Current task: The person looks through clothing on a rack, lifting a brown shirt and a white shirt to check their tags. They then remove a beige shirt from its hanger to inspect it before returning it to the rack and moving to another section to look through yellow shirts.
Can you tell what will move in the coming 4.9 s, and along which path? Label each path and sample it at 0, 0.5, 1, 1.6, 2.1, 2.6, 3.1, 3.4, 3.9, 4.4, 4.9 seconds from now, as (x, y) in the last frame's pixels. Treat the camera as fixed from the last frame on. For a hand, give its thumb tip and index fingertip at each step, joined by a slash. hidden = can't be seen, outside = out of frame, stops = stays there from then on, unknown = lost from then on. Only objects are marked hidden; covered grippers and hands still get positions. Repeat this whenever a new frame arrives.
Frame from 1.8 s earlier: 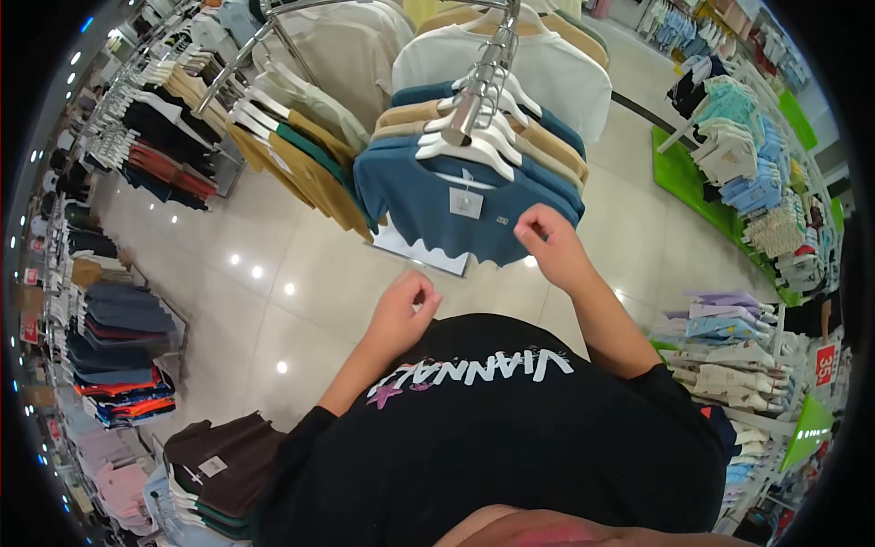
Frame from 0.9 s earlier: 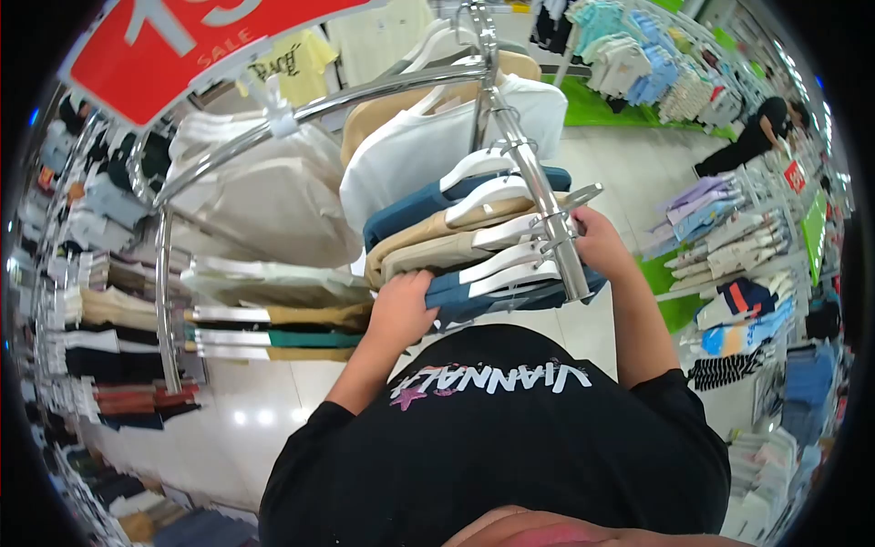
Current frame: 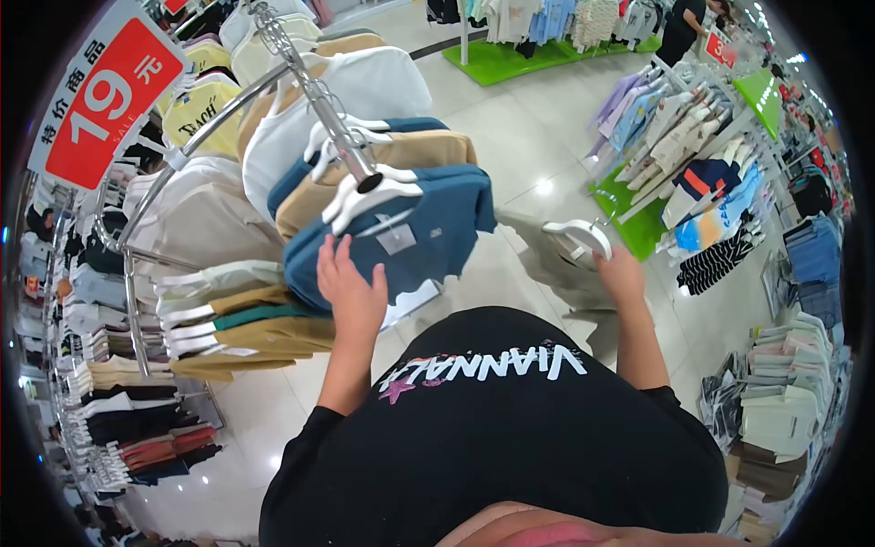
beige T-shirt: (567, 273) (583, 354) (536, 353) (583, 334) (591, 338) (581, 356) (577, 370) (587, 356) (554, 367) (512, 362) (525, 344)
white clothes hanger: (581, 234) (586, 315) (550, 318) (573, 331) (558, 319) (546, 326) (562, 344) (552, 341) (516, 325) (474, 324) (490, 342)
left hand: (379, 270)/(350, 238) (522, 348)/(511, 323) (510, 374)/(489, 373) (536, 385)/(515, 385) (534, 383)/(517, 380) (528, 390)/(518, 381) (528, 401)/(515, 396) (526, 402)/(514, 396) (505, 391)/(498, 388) (486, 390)/(483, 379) (493, 412)/(488, 402)
right hand: (596, 253)/(606, 257) (596, 312)/(601, 303) (549, 347)/(549, 333) (548, 342)/(543, 335) (564, 363)/(562, 365) (587, 368)/(584, 371) (570, 365)/(558, 368) (567, 369)/(552, 367) (581, 375)/(573, 368) (560, 374)/(550, 358) (516, 396)/(512, 348)

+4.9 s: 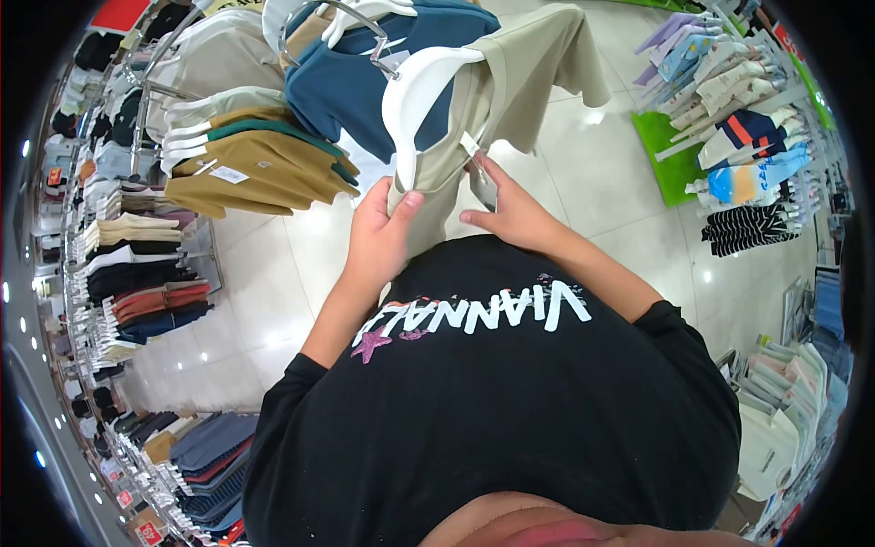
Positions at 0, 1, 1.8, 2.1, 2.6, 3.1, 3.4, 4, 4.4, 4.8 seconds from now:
beige T-shirt: (472, 123) (307, 178) (292, 202) (295, 206) (310, 200) (342, 171) (360, 134) (382, 83) (376, 84) (344, 82)
white clothes hanger: (414, 85) (341, 136) (342, 180) (352, 181) (347, 166) outside outside (342, 13) (360, 5) (366, 2)
left hand: (417, 187)/(419, 184) (276, 194)/(275, 201) (261, 196)/(260, 177) (246, 189)/(249, 175) (270, 187)/(278, 177) (326, 176)/(337, 177) (355, 136)/(365, 139) (362, 101)/(372, 102) (368, 96)/(368, 99) (334, 85)/(331, 85)
right hand: (465, 207)/(472, 153) (346, 185)/(353, 146) (318, 198)/(329, 182) (351, 195)/(356, 180) (353, 194)/(364, 181) (507, 35)/(508, 28) outside outside outside (370, 55)/(364, 61)

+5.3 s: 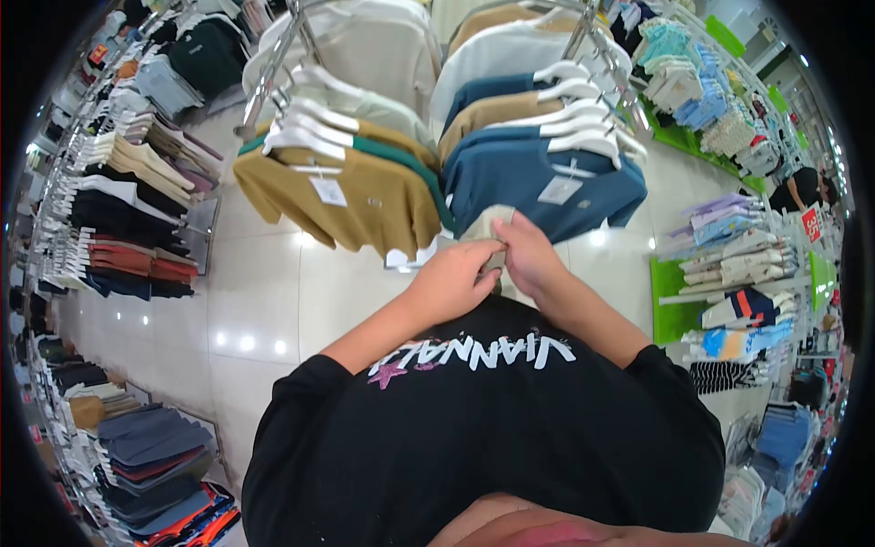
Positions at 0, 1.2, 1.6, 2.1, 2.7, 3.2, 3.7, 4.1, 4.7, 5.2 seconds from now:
beige T-shirt: (489, 239) (531, 364) (594, 380) (666, 483) (650, 497) (631, 460) (534, 343) (461, 326) (450, 340) (510, 295)
left hand: (494, 273)/(499, 251) (497, 358)/(500, 348) (544, 373)/(540, 361) outside/(597, 535) outside (614, 489)/(584, 487) (570, 383)/(567, 375) (495, 367)/(513, 359) (422, 330)/(427, 316) (470, 295)/(457, 288)
right hand: (497, 214)/(485, 213) (569, 384)/(568, 378) (640, 378)/(646, 375) (700, 462)/(701, 469) (688, 509)/(686, 511) (674, 435)/(673, 424) (571, 351)/(547, 350) (507, 334)/(488, 326) (473, 361)/(475, 348) (569, 293)/(558, 279)

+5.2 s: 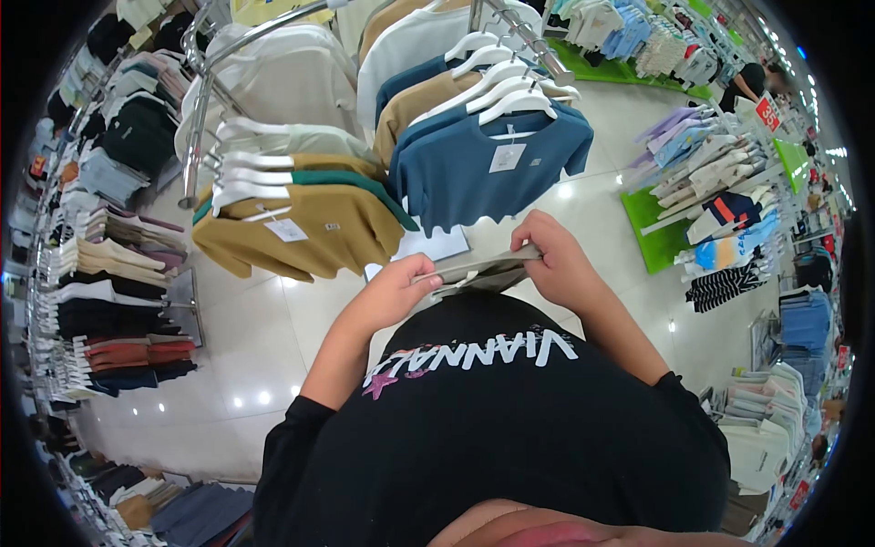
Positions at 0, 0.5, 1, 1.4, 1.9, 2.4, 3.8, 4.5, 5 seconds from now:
beige T-shirt: (479, 275) (472, 226) (446, 226) (441, 224) (428, 241) (399, 274) (398, 297) (397, 315) (410, 307)
white clothes hanger: (499, 74) (499, 74) (490, 81) (499, 48) (626, 138) (487, 237) (384, 237) (358, 305) (383, 281)
left hand: (441, 287)/(427, 285) (428, 182)/(431, 169) (470, 178)/(468, 177) (461, 183)/(463, 181) (409, 196)/(417, 192) (384, 233)/(376, 237) (314, 287)/(309, 267) (300, 323)/(298, 316) (338, 313)/(332, 308)
right hand: (535, 256)/(519, 246) (566, 161)/(561, 153) (527, 81)/(513, 68) (552, 58)/(545, 55) (669, 170)/(657, 170) (529, 238)/(534, 234) (456, 307)/(450, 297) (466, 336)/(469, 334) (477, 303)/(466, 278)

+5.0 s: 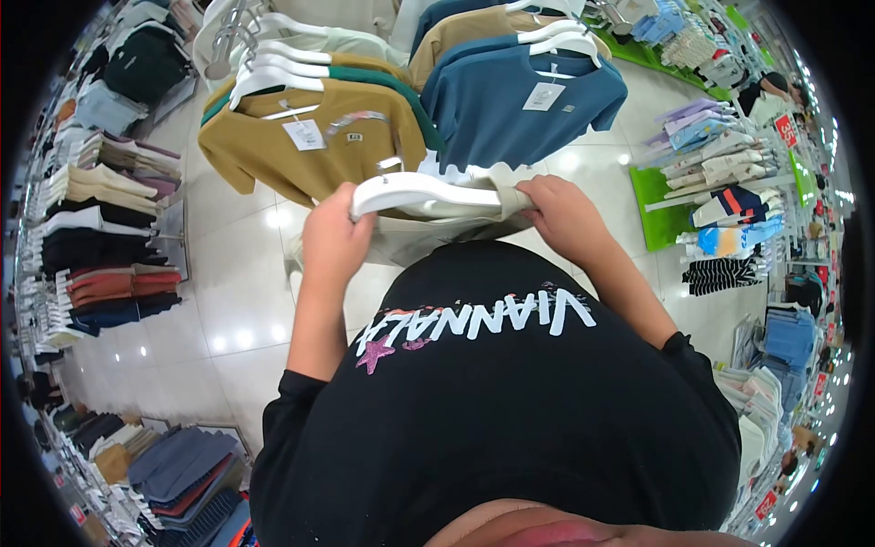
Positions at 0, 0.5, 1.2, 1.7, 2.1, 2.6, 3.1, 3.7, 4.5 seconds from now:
beige T-shirt: (424, 232) (518, 204) (695, 149) (678, 93) (577, 57) (471, 61) (498, 46) (478, 48) (478, 48)
white clothes hanger: (410, 191) (545, 161) (712, 115) (678, 58) (586, 24) (544, 36) (559, 31) (552, 25) (552, 25)
left hand: (373, 204)/(366, 198) (479, 176)/(465, 155) (611, 70)/(623, 55) (605, 71)/(609, 65) (569, 80)/(580, 68) (487, 68)/(487, 47) (477, 71)/(471, 57) (422, 263)/(412, 257) (383, 358)/(380, 359)
right hand: (524, 212)/(517, 184) (603, 197)/(608, 180) (727, 167)/(733, 164) (704, 95)/(706, 88) (624, 52)/(623, 47) (580, 47)/(576, 41) (622, 76)/(622, 70) (595, 201)/(603, 189) (501, 216)/(501, 216)

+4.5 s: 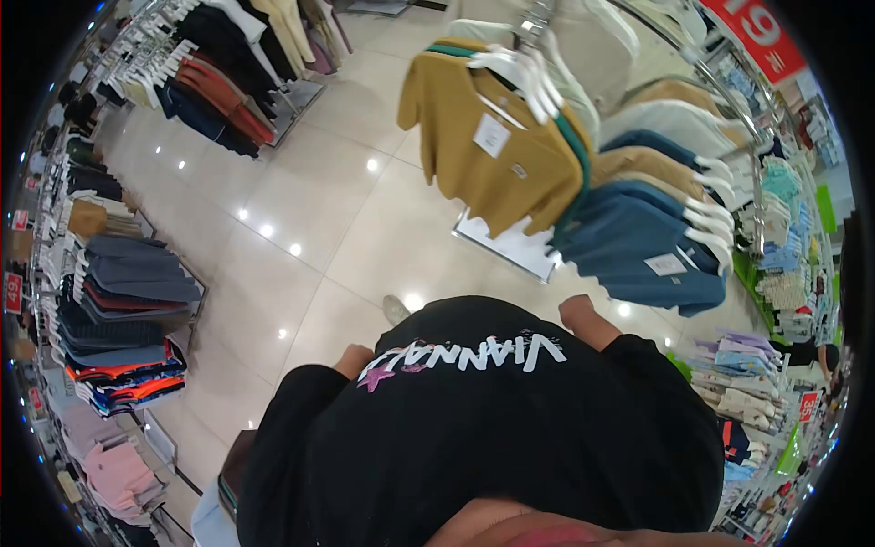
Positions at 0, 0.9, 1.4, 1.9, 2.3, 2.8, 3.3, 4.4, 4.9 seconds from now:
left hand: (388, 344)/(384, 342) (304, 142)/(309, 141) (337, 45)/(342, 47) outside outside outside outside outside outside
right hand: (567, 315)/(566, 314) (345, 127)/(352, 136) (359, 32)/(364, 40) outside outside outside outside outside outside

